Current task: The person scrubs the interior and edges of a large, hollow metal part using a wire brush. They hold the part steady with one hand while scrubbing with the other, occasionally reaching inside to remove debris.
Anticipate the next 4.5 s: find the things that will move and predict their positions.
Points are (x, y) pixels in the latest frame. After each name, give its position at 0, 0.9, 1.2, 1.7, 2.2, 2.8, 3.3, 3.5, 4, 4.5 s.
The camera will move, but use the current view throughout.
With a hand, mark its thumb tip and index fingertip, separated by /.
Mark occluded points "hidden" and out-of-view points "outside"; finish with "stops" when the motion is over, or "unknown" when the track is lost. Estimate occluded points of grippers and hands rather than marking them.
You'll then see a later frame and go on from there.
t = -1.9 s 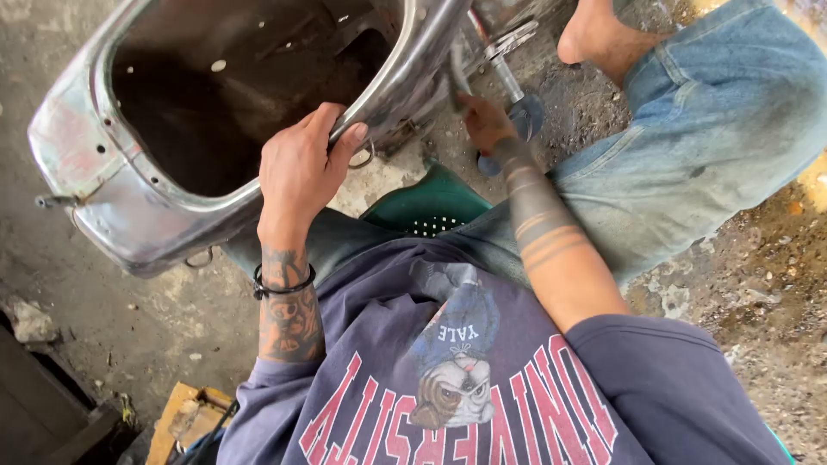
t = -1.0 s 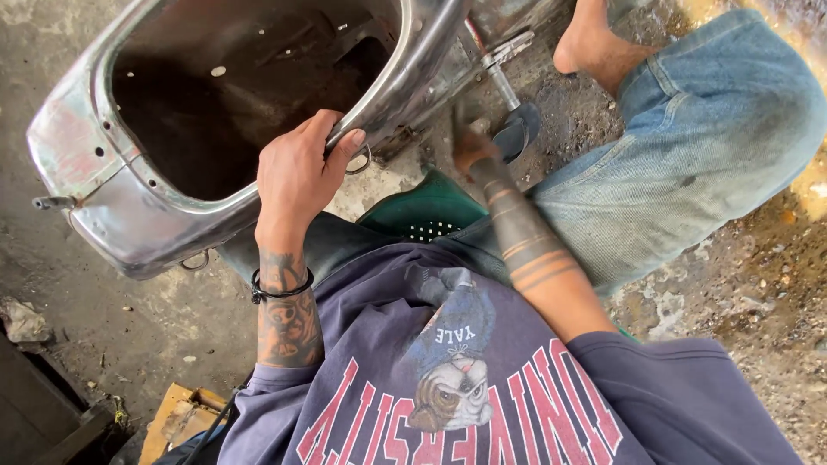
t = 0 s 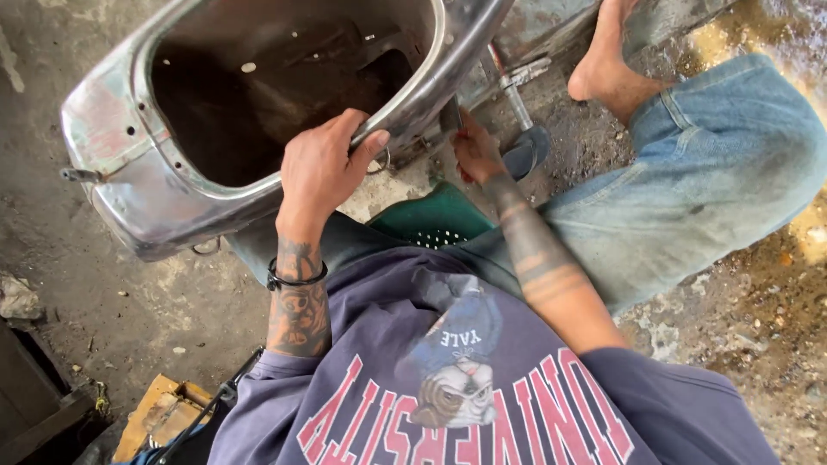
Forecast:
wire brush with red handle: (452, 121) (469, 115) (466, 110) (473, 134) (494, 95) (569, 70) (568, 65) (563, 67) (561, 63) (562, 60)
large hollow metal scooter body: (310, 80) (312, 79) (308, 80) (306, 83) (316, 79) (325, 54) stops
left hand: (386, 135)/(364, 131) (387, 131)/(365, 124) (384, 131)/(361, 126) (382, 136)/(360, 130) (387, 140)/(364, 107) (405, 155)/(411, 109) (376, 146)/(410, 114) (377, 148)/(408, 116) (407, 150)/(414, 101) (413, 135)/(411, 95)
right hand: (462, 141)/(463, 124) (470, 143)/(478, 116) (459, 122)/(467, 94) (465, 154)/(468, 132) (489, 107)/(488, 100) (590, 53)/(583, 58) (589, 50)/(580, 51) (587, 49)/(572, 53) (579, 40)/(572, 44) (579, 39)/(569, 42)

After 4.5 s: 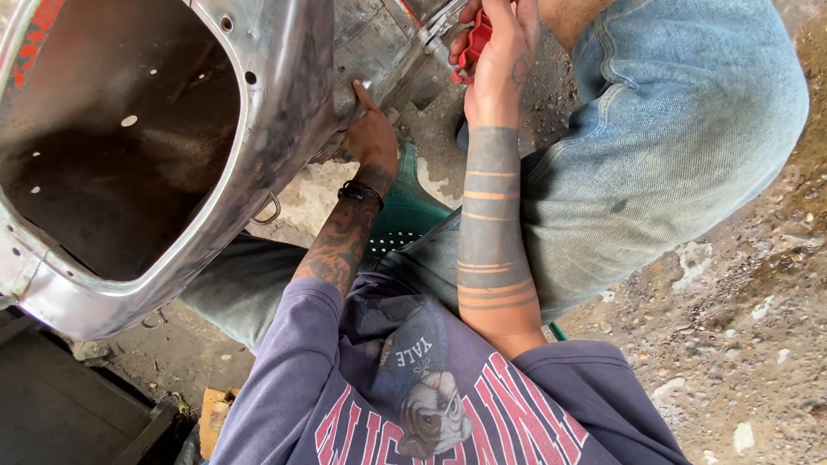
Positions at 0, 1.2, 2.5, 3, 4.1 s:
left hand: (370, 124)/(350, 83) (318, 164)/(363, 119) (336, 184)/(336, 137) (334, 180)/(322, 153) (385, 123)/(370, 83)
right hand: outside outside outside outside outside/(470, 5)

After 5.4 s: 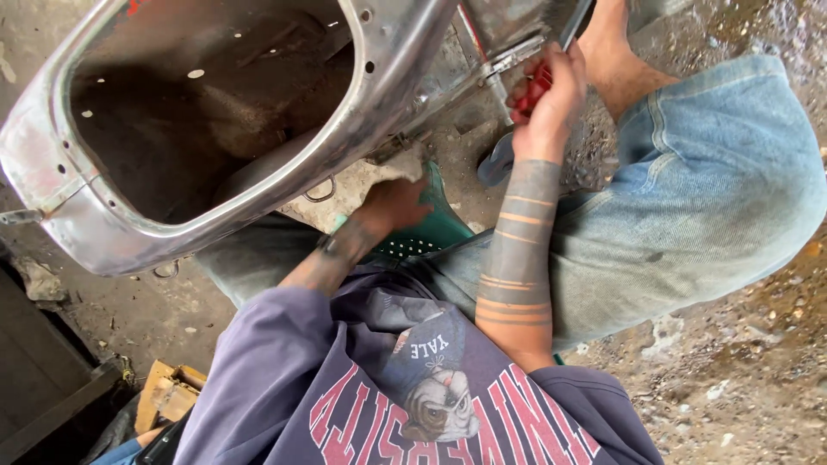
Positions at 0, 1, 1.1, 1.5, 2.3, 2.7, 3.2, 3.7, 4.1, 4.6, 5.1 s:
wire brush with red handle: (563, 45) (476, 70) (440, 110) (442, 40) outside outside outside outside (347, 74) outside outside
large hollow metal scooter body: (252, 93) (290, 58) (291, 58) (288, 54) (293, 58) (286, 53) (287, 55) (285, 57) (292, 56) (288, 54) (286, 53)
left hand: (428, 211)/(427, 182) (181, 206)/(186, 209) (182, 207)/(187, 214) (181, 205)/(185, 209) (183, 212)/(187, 218) (179, 212)/(185, 218) stops
right hand: (558, 47)/(554, 31) (487, 147)/(510, 77) (464, 183)/(455, 124) (482, 116)/(481, 21) (452, 49)/outside (374, 56)/outside (337, 48)/outside (368, 47)/outside (416, 153)/(369, 65) (372, 65)/outside (334, 36)/outside

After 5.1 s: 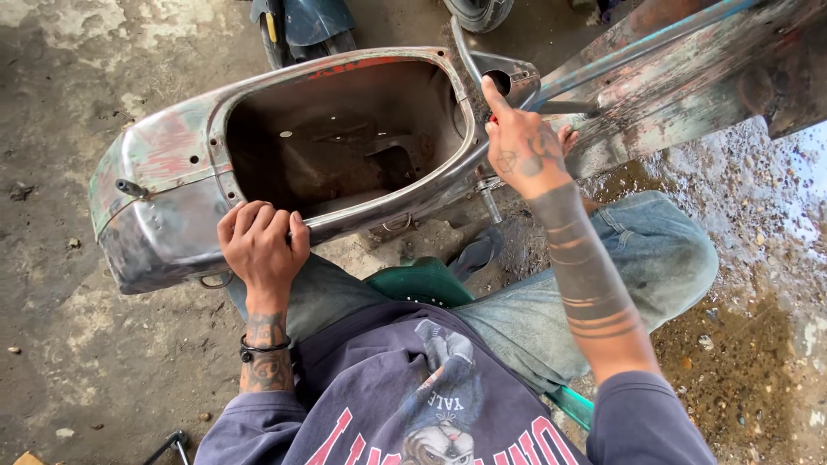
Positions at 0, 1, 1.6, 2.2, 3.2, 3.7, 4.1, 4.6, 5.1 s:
wire brush with red handle: (476, 75) (484, 100) (489, 100) (482, 105) (472, 114) (489, 106) (474, 52) (493, 43) (484, 69)
large hollow metal scooter body: (375, 137) (368, 139) (372, 139) (375, 143) (373, 136) (370, 133) (375, 136) (381, 139) (385, 122)
right hand: (493, 122)/(489, 71) (505, 152)/(500, 106) (508, 156)/(503, 107) (500, 156)/(494, 109) (495, 159)/(486, 111) (507, 152)/(497, 103) (489, 81)/(483, 40) (528, 49)/(518, 45) (512, 64)/(508, 62)

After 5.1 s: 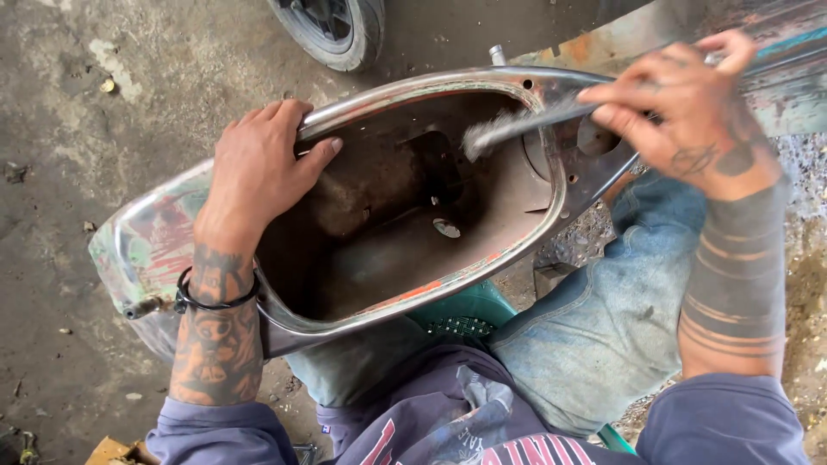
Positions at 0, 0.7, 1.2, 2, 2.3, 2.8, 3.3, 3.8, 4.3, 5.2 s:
wire brush with red handle: (562, 112) (601, 85) (580, 73) (507, 90) (467, 110) (418, 108) (394, 111) (492, 57) (654, 84) (620, 207)
large hollow metal scooter body: (426, 200) (427, 199) (421, 203) (432, 204) (431, 205) (430, 204) (428, 206) (432, 201) (415, 212) (388, 241)
left hand: (333, 143)/(305, 113) (328, 134)/(302, 121) (315, 129)/(302, 131) (262, 128)/(262, 154) (262, 130)/(262, 155) (260, 131)/(261, 157) (261, 134)/(263, 156) (267, 133)/(265, 154) (311, 156)/(306, 123) (459, 264)/(426, 224)
right hand: (607, 113)/(600, 105) (612, 103)/(623, 91) (611, 98)/(619, 89) (550, 135)/(537, 77) (506, 172)/(494, 104) (463, 170)/(448, 108) (436, 183)/(411, 125) (518, 124)/(505, 64) (667, 144)/(674, 86) (652, 252)/(653, 208)

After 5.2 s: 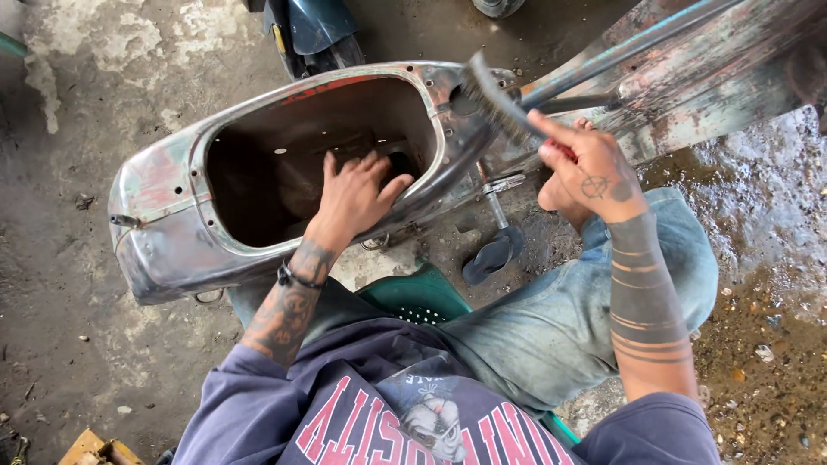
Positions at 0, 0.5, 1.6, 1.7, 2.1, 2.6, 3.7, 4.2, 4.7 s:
wire brush with red handle: (514, 114) (549, 98) (513, 62) (495, 88) (504, 61) (499, 65) (489, 96) (484, 115) (526, 93)
large hollow metal scooter body: (349, 158) (348, 168) (343, 167) stops
left hand: (404, 179)/(382, 154) (394, 222)/(361, 230) stops
right hand: (546, 151)/(538, 112) (563, 135)/(567, 96) (528, 108)/(520, 68) (520, 112)/(511, 71) (513, 107)/(510, 64) (509, 113)/(504, 70) (507, 136)/(498, 97) (516, 146)/(504, 110) (541, 136)/(532, 98)

